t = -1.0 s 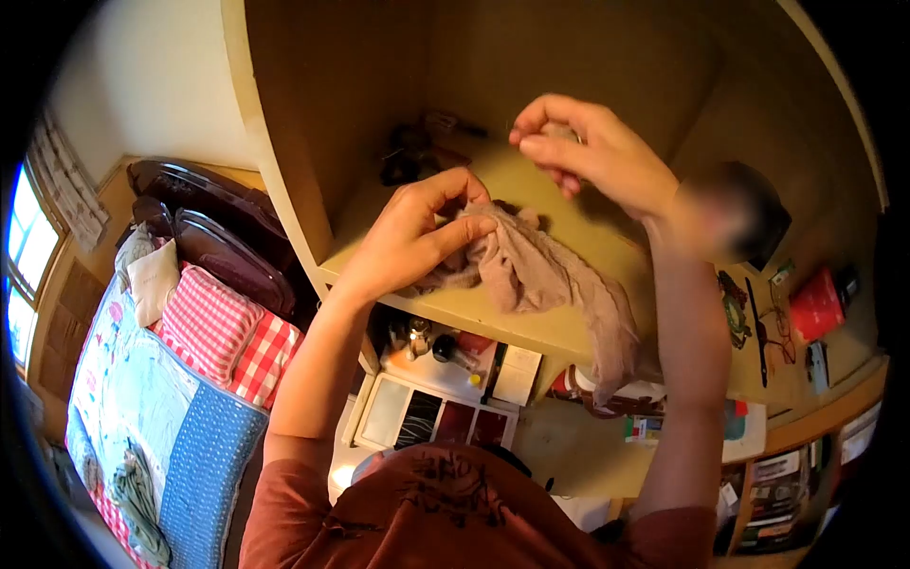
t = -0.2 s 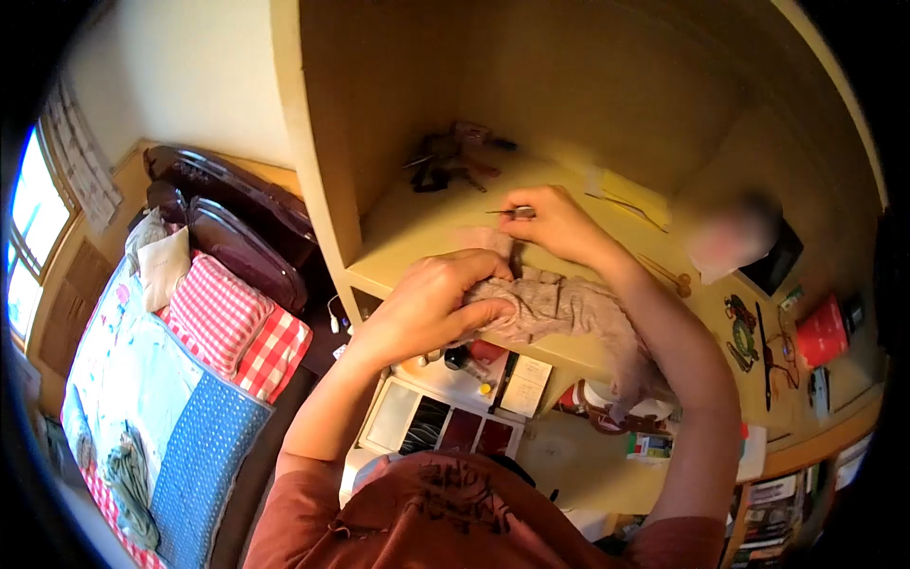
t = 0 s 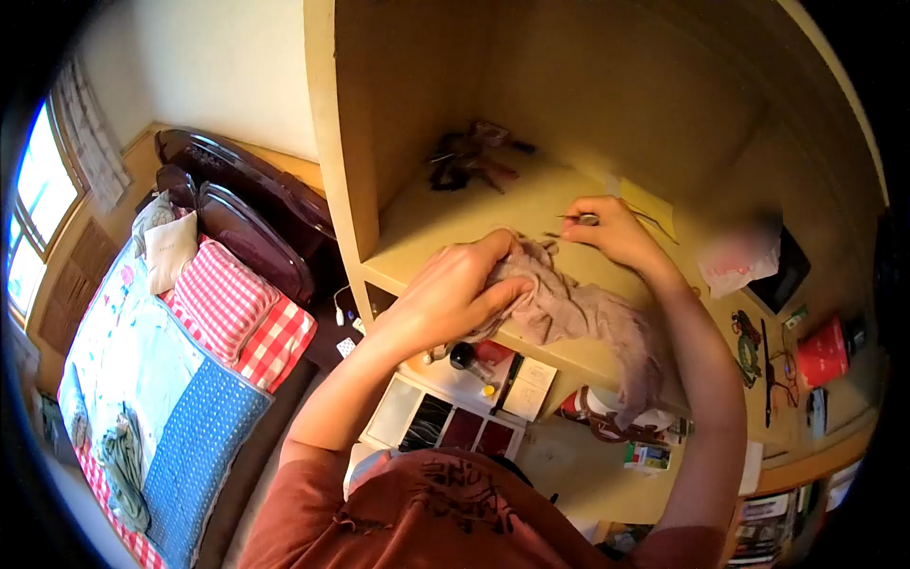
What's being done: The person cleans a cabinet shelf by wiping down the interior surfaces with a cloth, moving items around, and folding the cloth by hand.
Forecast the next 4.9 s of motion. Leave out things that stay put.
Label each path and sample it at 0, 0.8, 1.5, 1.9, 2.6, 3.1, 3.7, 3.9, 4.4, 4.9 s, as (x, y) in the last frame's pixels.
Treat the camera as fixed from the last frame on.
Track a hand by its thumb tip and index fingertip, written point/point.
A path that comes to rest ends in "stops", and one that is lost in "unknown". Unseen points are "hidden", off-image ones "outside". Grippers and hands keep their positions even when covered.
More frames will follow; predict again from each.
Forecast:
pinkish-beige cleaning cloth: (569, 306) (556, 285) (530, 281) (515, 314) (512, 304) (513, 299) (509, 303) (505, 311) (514, 304) (538, 280)
left hand: (524, 287)/(504, 262) (499, 278)/(493, 218) (473, 288)/(452, 233) (444, 312)/(433, 285) (446, 317)/(449, 294) (437, 320)/(446, 300) (436, 324)/(445, 297) (440, 322)/(447, 296) (440, 324)/(444, 299) (439, 245)/(429, 199)
right hand: (566, 232)/(569, 227) (560, 214)/(557, 216) (502, 231)/(497, 222) (405, 199)/(411, 189) (413, 227)/(393, 221) (424, 214)/(404, 205) (425, 227)/(398, 224) (410, 226)/(384, 220) (447, 244)/(420, 247) (588, 180)/(575, 169)

